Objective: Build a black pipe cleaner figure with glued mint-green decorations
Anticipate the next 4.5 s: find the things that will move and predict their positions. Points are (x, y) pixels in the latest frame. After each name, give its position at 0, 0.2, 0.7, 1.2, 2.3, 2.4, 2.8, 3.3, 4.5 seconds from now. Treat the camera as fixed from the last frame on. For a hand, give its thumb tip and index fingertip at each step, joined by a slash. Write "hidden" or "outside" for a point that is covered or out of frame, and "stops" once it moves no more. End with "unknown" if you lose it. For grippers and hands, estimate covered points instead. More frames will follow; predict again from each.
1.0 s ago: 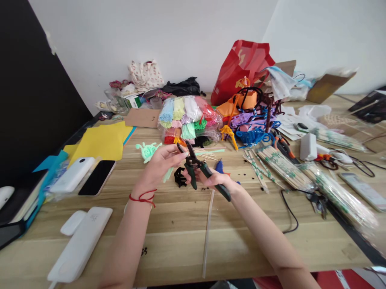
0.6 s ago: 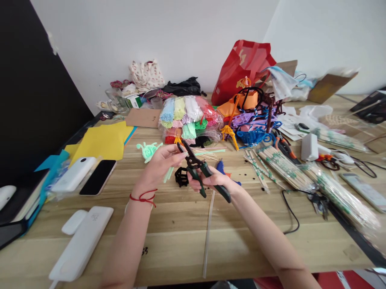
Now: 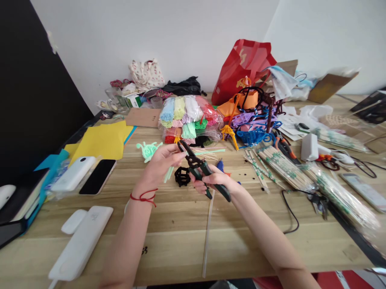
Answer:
green-handled wire cutters: (197, 165) (196, 165) hidden hidden (246, 163) stops
mint-green pipe cleaner piece: (171, 172) (170, 172) (168, 174) (160, 178) (195, 176) (201, 177) (209, 171) (199, 171) (202, 173)
mint-green pipe cleaner piece: hidden hidden hidden (149, 182) (171, 189) stops
left hand: (188, 154)/(189, 155) (189, 154)/(190, 155) (190, 155)/(190, 156) (171, 159)/(169, 160) (187, 154)/(183, 152) (192, 154)/(188, 153) (194, 151)/(190, 152) (191, 160)/(187, 161) (198, 163)/(196, 165)
right hand: (202, 182)/(194, 181) (203, 182)/(194, 181) (211, 176)/(196, 175) (247, 159)/(224, 153) (239, 166)/(247, 154) (229, 162)/(230, 152) (209, 173)/(201, 172) (205, 166)/(211, 185) (201, 170)/(194, 175)

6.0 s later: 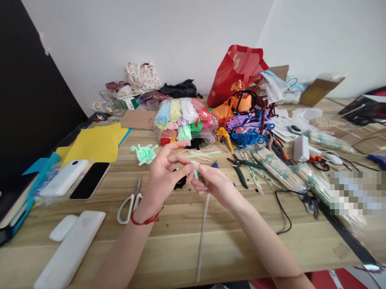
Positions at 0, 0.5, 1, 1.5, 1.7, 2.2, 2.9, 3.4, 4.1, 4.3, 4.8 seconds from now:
mint-green pipe cleaner piece: (195, 171) (196, 164) (192, 166) (183, 166) (189, 170) (187, 168) (186, 165) (185, 163) (187, 158) (188, 157) (206, 149)
left hand: (198, 165)/(189, 143) (197, 163)/(194, 161) (189, 158)/(176, 149) (171, 152)/(159, 145) (181, 156)/(169, 149) (179, 155)/(166, 149) (180, 154)/(166, 149) (179, 154)/(163, 150) (178, 150)/(163, 149) (180, 151)/(165, 149) (195, 166)/(192, 161)
right hand: (198, 167)/(193, 181) (196, 167)/(201, 179) (193, 171)/(200, 181) (190, 169)/(189, 187) (192, 167)/(195, 187) (192, 165)/(197, 188) (191, 166)/(200, 184) (191, 168)/(195, 187) (194, 165)/(189, 172) (197, 164)/(194, 170) (213, 151)/(207, 155)

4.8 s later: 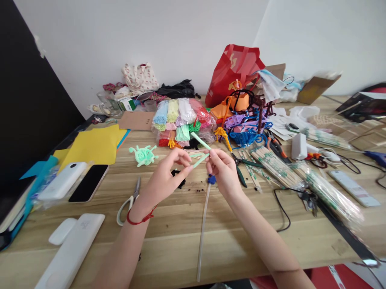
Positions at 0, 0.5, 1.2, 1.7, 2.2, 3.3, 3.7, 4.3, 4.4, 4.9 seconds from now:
green-handled wire cutters: (239, 163) (239, 163) (240, 164) (220, 172) (186, 168) (189, 167) (186, 171) stops
mint-green pipe cleaner piece: (203, 149) (193, 180) (190, 169) (182, 160) (170, 149) (170, 175) (175, 170) (167, 183) (167, 182) hidden
left hand: (193, 167)/(189, 162) (198, 173)/(196, 190) (194, 164)/(186, 179) (182, 152)/(186, 158) (166, 147)/(177, 149) (185, 160)/(184, 157) (184, 161)/(180, 163) (182, 166)/(178, 165) stops
right hand: (210, 152)/(204, 155) (204, 168)/(200, 162) (238, 173)/(247, 159) (233, 193)/(206, 186) (201, 189)/(174, 180) (199, 189)/(180, 181) (197, 194)/(179, 181) (202, 192)/(176, 183) (202, 192)/(177, 184) (200, 196)/(176, 182)

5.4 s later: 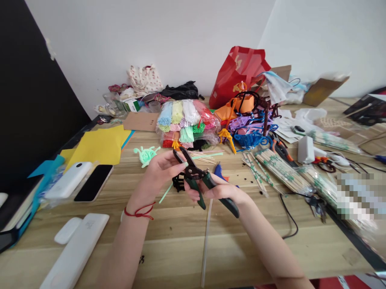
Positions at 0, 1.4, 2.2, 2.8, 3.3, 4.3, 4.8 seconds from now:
green-handled wire cutters: (195, 174) (230, 172) (251, 180) stops
mint-green pipe cleaner piece: hidden (170, 164) (175, 168) (188, 162) (189, 163) (190, 159) (195, 163)
left hand: (187, 166)/(185, 165) (171, 168)/(170, 167) (172, 169)/(175, 165) (183, 166)/(185, 167) (189, 170)/(185, 171) (191, 163)/(187, 162) (195, 173)/(195, 157)
right hand: (206, 197)/(188, 189) (228, 182)/(229, 166) (216, 176)/(212, 165) (201, 160)/(195, 163) (193, 170)/(193, 168) (192, 169)/(195, 167) (204, 160)/(202, 163)

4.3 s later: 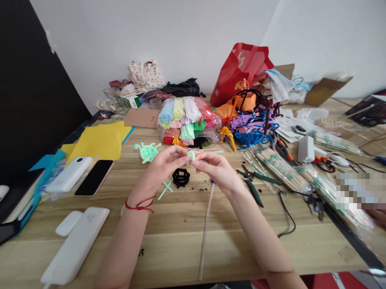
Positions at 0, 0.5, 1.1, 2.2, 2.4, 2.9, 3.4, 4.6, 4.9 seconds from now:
mint-green pipe cleaner piece: (191, 155) (196, 159) (194, 161) (195, 163) (194, 159) stops
left hand: (192, 159)/(187, 158) (195, 168)/(196, 153) (193, 165)/(190, 162) (192, 160)/(190, 171) (188, 155)/(189, 164) stops
right hand: (193, 164)/(195, 163) (205, 156)/(203, 159) (203, 164)/(204, 164) (199, 162)/(200, 166) (194, 167)/(198, 157) (198, 164)/(198, 159) (200, 163)/(198, 161) (200, 164)/(197, 166) (200, 163)/(198, 163)

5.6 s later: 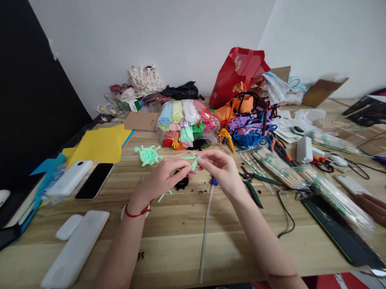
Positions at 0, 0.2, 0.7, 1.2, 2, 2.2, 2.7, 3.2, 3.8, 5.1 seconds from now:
blue hot glue gun: (214, 181) (214, 181) (214, 181) (214, 181) (219, 175) (218, 169) (212, 177) stops
mint-green pipe cleaner piece: (195, 164) (195, 165) (188, 165) (184, 167) (178, 171) (179, 172) (179, 173) stops
left hand: (191, 169)/(192, 179) (193, 168)/(194, 175) (187, 168)/(185, 173) (186, 171)/(186, 166) (175, 169)/(176, 169) (178, 172)/(177, 171) stops
right hand: (198, 162)/(198, 157) (196, 162)/(196, 157) (192, 164)/(192, 166) (187, 170)/(187, 170) (220, 183)/(217, 167) (215, 171)/(215, 160) (215, 172)/(213, 171) (213, 173)/(213, 172) stops

